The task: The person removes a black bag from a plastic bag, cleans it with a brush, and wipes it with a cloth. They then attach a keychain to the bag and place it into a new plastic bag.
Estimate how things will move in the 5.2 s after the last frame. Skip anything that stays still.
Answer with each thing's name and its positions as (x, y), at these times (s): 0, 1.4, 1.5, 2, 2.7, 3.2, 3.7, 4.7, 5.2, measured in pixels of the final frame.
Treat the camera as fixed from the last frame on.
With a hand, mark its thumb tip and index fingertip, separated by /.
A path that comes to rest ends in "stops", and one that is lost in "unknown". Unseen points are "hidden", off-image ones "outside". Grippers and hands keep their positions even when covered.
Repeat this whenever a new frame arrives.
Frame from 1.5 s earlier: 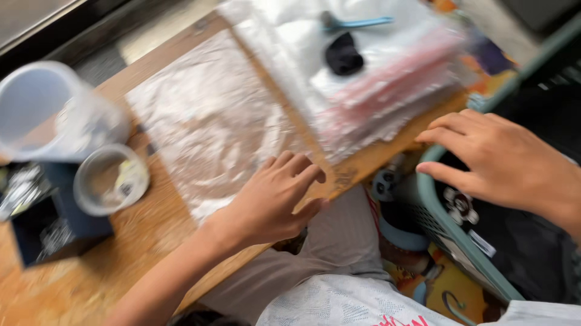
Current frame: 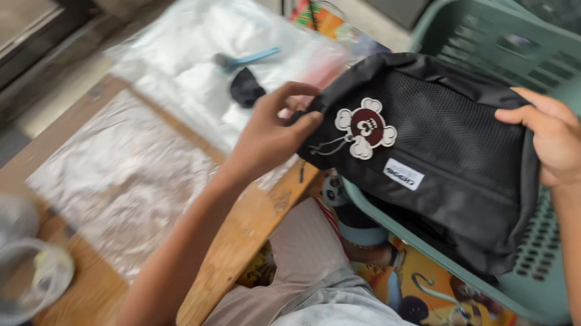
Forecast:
black pouch with skull tag: (436, 149) (156, 243) (157, 240) (130, 276) (152, 281) (197, 227) (201, 235) (227, 233) (180, 245)
clear plastic zip bag: (127, 177) (127, 177) (127, 177) (127, 177) (127, 177) (127, 177) (84, 208) (51, 203) (67, 191)
left hand: (318, 114)/(321, 96) (121, 225)/(53, 216) (118, 223)/(53, 215) (124, 228)/(70, 226) (81, 260)/(61, 224) (185, 271)/(163, 260) (164, 246)/(161, 251) (135, 220)/(130, 226) (154, 225)/(151, 224)
right hand: (500, 114)/(491, 100) (194, 191)/(182, 173) (201, 186)/(182, 167) (149, 258)/(121, 232) (158, 246)/(158, 209) (205, 196)/(211, 167) (210, 204)/(213, 175) (227, 206)/(212, 163) (187, 187)/(201, 167)

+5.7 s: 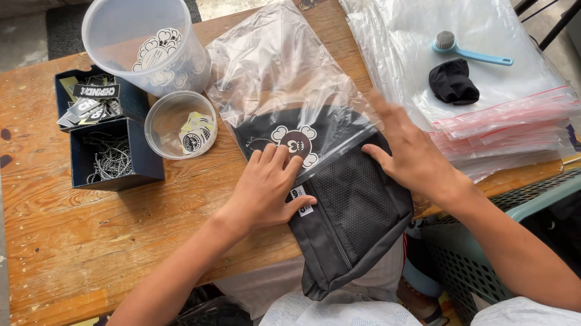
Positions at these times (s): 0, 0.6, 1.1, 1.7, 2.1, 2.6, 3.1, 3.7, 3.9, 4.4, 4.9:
black pouch with skull tag: (331, 186) (327, 190) (322, 179) (315, 172) (315, 173) (315, 162) (315, 150) (303, 137) (304, 135) (307, 132) (301, 126)
clear plastic zip bag: (290, 89) (283, 83) (282, 89) (284, 87) (286, 88) (289, 90) (290, 86) (275, 91) (277, 87) (287, 97) (291, 96)
left hand: (315, 200)/(293, 169) (310, 246)/(288, 181) (303, 210)/(284, 177) (307, 239)/(290, 173) (307, 270)/(299, 178) (292, 203)/(285, 184) (281, 180)/(272, 165) (282, 192)/(276, 181) (311, 254)/(282, 164) (293, 223)/(279, 200) (279, 235)/(273, 190)
right hand: (366, 147)/(369, 94) (382, 252)/(358, 140) (364, 175)/(362, 140) (379, 223)/(364, 135) (379, 220)/(362, 138) (379, 193)/(368, 147) (333, 236)/(319, 194) (347, 199)/(346, 110) (355, 196)/(352, 119) (351, 201)/(364, 161) (361, 180)/(362, 144)

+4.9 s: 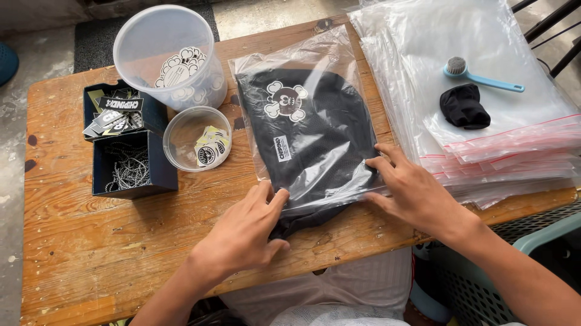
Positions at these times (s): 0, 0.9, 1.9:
black pouch with skull tag: (310, 143) (313, 122) (317, 114)
left hand: (286, 251)/(281, 205) (283, 205)/(270, 184) (276, 193)/(268, 182)
right hand: (368, 199)/(370, 163) (390, 184)/(377, 175) (396, 179)/(371, 171)

